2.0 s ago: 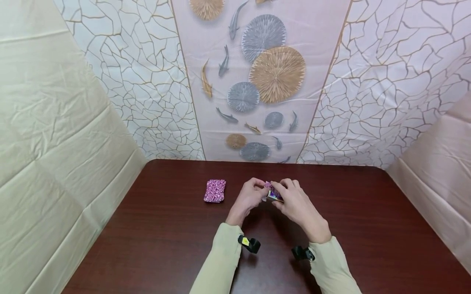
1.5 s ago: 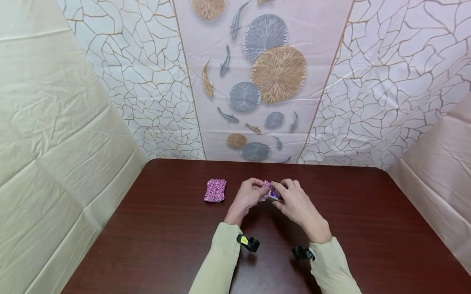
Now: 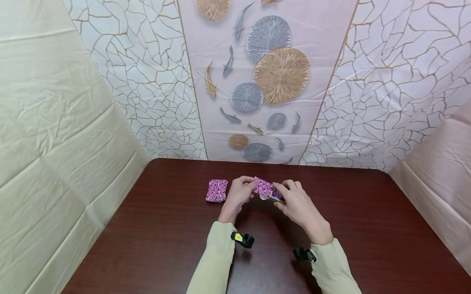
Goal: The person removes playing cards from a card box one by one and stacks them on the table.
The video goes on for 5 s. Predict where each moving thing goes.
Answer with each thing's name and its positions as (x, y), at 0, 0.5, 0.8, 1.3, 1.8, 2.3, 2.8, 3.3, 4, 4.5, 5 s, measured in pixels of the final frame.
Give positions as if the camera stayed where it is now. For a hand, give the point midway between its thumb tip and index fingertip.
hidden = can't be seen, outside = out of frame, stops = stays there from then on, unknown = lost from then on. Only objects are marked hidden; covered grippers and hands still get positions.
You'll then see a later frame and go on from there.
pink patterned playing card: (263, 188) (261, 186) (259, 186) (257, 186) (245, 184) (235, 183) (227, 181) (223, 182) (218, 187) stops
left hand: (261, 181) (257, 179) (253, 178) (251, 176) (241, 174) (235, 169) (229, 169) (225, 171) (222, 176) stops

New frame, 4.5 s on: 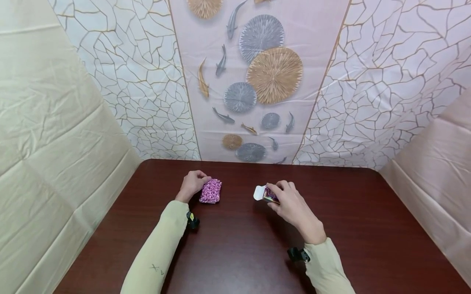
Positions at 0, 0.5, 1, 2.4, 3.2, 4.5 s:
left hand: (214, 178) (215, 178) (216, 179) (224, 167) (240, 172) (264, 185)

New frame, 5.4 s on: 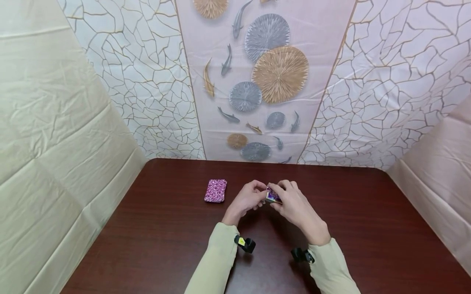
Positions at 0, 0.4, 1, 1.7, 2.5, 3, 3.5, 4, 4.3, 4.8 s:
pink patterned playing card: hidden hidden (266, 188) (262, 189) (259, 189) (256, 189) (253, 187) (249, 187) (248, 187) (237, 186)
left hand: (272, 190) (272, 190) (269, 187) (264, 185) (258, 184) (252, 185) (245, 181) (243, 179) (242, 178) (236, 175)

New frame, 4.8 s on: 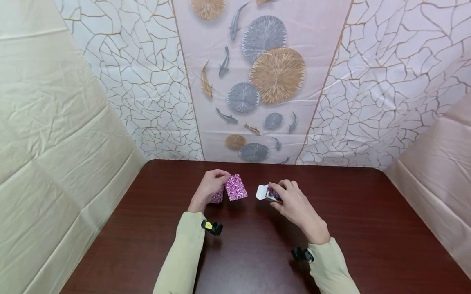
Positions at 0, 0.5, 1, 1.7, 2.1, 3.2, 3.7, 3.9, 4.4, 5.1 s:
pink patterned playing card: (235, 187) (226, 186) (220, 186) (215, 189) stops
left hand: (234, 176) (228, 175) (222, 175) (218, 177) (218, 178) (218, 179) (218, 172) (219, 170) (224, 166) (236, 167)

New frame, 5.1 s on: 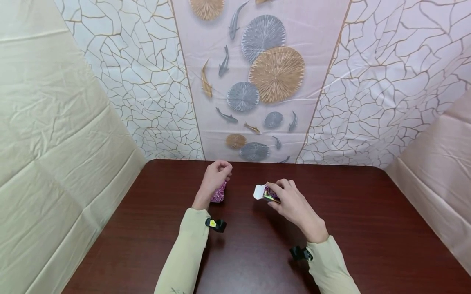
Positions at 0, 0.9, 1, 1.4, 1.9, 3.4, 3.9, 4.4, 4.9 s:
left hand: (236, 166) (258, 177) (261, 179) (268, 185) (270, 190) (267, 188) (265, 187) (262, 186) (260, 185)

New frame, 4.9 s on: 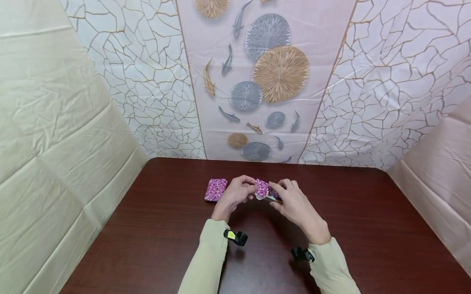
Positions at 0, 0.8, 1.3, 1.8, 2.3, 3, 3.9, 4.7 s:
pink patterned playing card: (261, 188) (258, 186) (255, 185) (251, 187) (247, 184) (234, 184) (219, 183) (218, 184)
left hand: (262, 185) (255, 181) (249, 179) (245, 179) (242, 177) (229, 176) (219, 172) (219, 172)

